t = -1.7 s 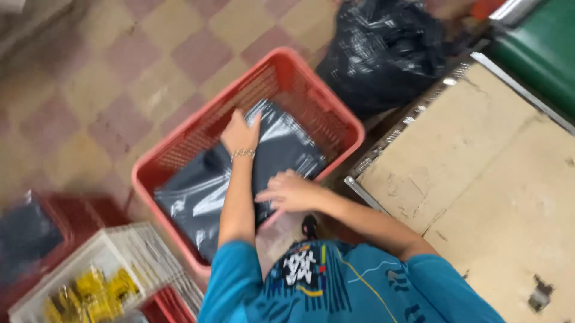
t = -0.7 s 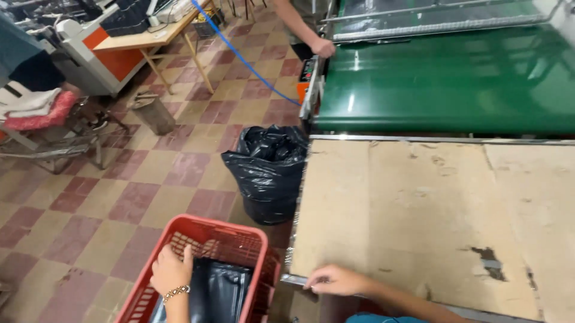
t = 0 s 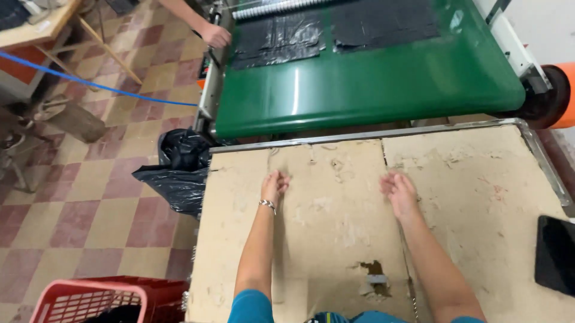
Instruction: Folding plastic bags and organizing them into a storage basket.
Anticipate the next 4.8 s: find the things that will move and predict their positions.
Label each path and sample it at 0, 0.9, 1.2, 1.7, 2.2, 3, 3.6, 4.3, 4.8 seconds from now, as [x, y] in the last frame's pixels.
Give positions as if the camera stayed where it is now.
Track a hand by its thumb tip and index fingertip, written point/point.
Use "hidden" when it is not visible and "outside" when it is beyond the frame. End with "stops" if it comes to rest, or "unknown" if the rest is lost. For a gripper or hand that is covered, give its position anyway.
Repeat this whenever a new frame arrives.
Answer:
black plastic bag: [277, 38] [276, 114] [275, 184] [275, 232] [274, 234] [272, 230] [251, 254] [281, 187] [279, 185]
black plastic bag: [385, 22] [406, 123] [410, 174] [403, 174] stops
left hand: [277, 169]/[282, 172] [254, 164]/[256, 173] [247, 233]/[249, 236] [292, 291]/[288, 263] [298, 282]/[297, 279] [224, 293]/[224, 287] [185, 316]/[176, 308] [230, 190]/[224, 192] [227, 189]/[210, 181]
right hand: [397, 175]/[390, 173] [430, 183]/[425, 186] [394, 251]/[351, 248] [341, 259]/[352, 247] [335, 257]/[353, 246] [328, 260]/[326, 242] [393, 291]/[379, 283] [318, 144]/[325, 142] [310, 132]/[317, 124]

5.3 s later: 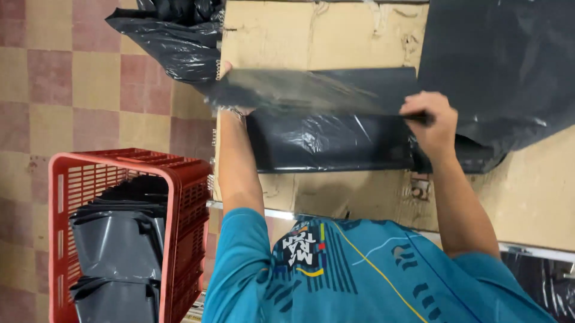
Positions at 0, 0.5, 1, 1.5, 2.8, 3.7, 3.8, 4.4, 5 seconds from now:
black plastic bag: [328, 117] [324, 129] [324, 126] [325, 128] [330, 143] [336, 157] stops
black plastic bag: [499, 76] [499, 76] [499, 76] [499, 76] [499, 76] [546, 76] [553, 95] [481, 156] [495, 158]
left hand: [236, 60]/[270, 73] [287, 92]/[271, 74] [282, 183]/[273, 147] [277, 168]/[268, 164] [291, 133]/[282, 125] [464, 148]/[488, 128] [469, 156]/[502, 134] [449, 197]/[459, 195] [474, 249]/[460, 210]
right hand: [400, 114]/[405, 114] [364, 124]/[355, 116] [351, 171]/[359, 133] [378, 161]/[383, 157] [376, 197]/[371, 188] outside outside [565, 185]/outside [572, 196]/outside

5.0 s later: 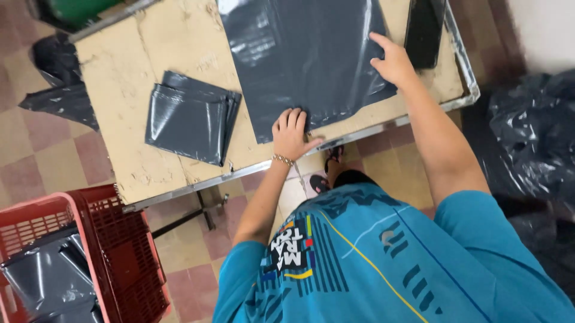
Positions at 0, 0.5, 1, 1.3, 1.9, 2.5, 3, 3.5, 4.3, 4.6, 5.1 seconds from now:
black plastic bag: [305, 58] [328, 68] [308, 37] [302, 35] [295, 15] [311, 46] [315, 56] [326, 57] [355, 62] [376, 62] [317, 89]
left hand: [325, 139]/[304, 113] [264, 175]/[267, 162] [221, 43]/[226, 27] [223, 18]/[221, 12] outside [204, 51]/[237, 49] [288, 130]/[278, 113] [323, 107]/[313, 108] [336, 43]/[328, 28] [323, 66]/[320, 62] [161, 117]/[154, 111]
right hand: [373, 59]/[370, 33] [448, 99]/[415, 70] [426, 1]/[425, 3] outside outside [386, 21]/[377, 22] [345, 87]/[338, 79] [305, 122]/[310, 115] [363, 101]/[357, 104] [368, 93]/[374, 83] [338, 85]/[352, 79]

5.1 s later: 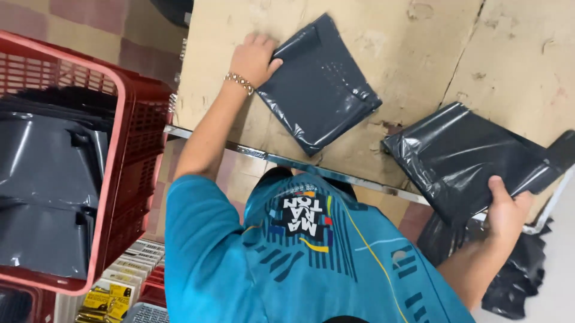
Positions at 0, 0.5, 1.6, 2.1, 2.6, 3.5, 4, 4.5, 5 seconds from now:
black plastic bag: [319, 85] [304, 90] hidden hidden hidden hidden hidden hidden hidden
black plastic bag: [467, 161] [390, 85] [323, 75] [200, 97] [60, 221] hidden hidden hidden [15, 230]
black plastic bag: hidden hidden hidden hidden hidden hidden outside outside [293, 87]
black plastic bag: hidden hidden hidden hidden hidden hidden outside [529, 48] [461, 161]
left hand: [282, 60]/[275, 46] [308, 41]/[295, 33] [314, 44]/[296, 24] [141, 110]/[120, 99] outside [280, 16]/[281, 13] outside [298, 2]/[291, 5] [273, 139]/[269, 126]
right hand: [496, 178]/[507, 178] [424, 116]/[420, 104] [304, 147]/[301, 120] [258, 97]/[260, 66] [60, 231]/[57, 212] [422, 30]/[415, 24] outside [452, 124]/[428, 123] [368, 106]/[358, 107]

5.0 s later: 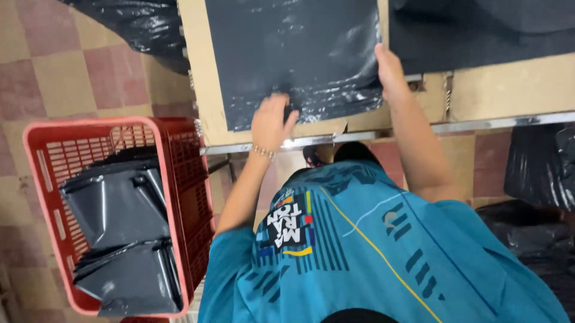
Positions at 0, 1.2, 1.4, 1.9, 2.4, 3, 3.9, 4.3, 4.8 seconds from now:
black plastic bag: [296, 58] [292, 50] [291, 46] [293, 44] [300, 59] outside outside [297, 18] [297, 26]
left hand: [297, 113]/[289, 103] [292, 109]/[293, 114] [296, 114]/[294, 114] [297, 126]/[277, 96] [242, 156]/[246, 155] outside outside outside [263, 97]/[253, 84]
right hand: [376, 44]/[368, 52] [366, 62]/[383, 35] [368, 68]/[363, 44] [362, 56]/[347, 43] [410, 101]/[382, 81] outside outside outside [321, 81]/[305, 51]

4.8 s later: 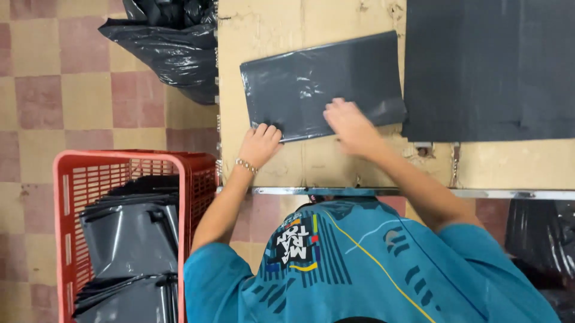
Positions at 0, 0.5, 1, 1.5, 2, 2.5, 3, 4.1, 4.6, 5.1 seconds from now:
black plastic bag: [322, 87] [340, 129] [321, 125] [305, 128] stops
black plastic bag: [490, 70] [490, 70] [490, 70] [448, 83] [439, 77] [466, 59] [510, 122] [428, 72] [430, 72] [451, 80]
left hand: [284, 144]/[276, 132] [307, 120]/[314, 135] [282, 112]/[274, 113] [464, 117]/[476, 101] [475, 121]/[473, 123] [461, 134]/[458, 107] [447, 203]/[448, 208] [393, 28]/[380, 31] [400, 23]/[390, 15] [421, 20]/[432, 42]
right hand: [339, 136]/[328, 111] [345, 178]/[339, 177] [408, 149]/[399, 145] [563, 87]/outside [534, 95]/outside outside outside outside outside unknown

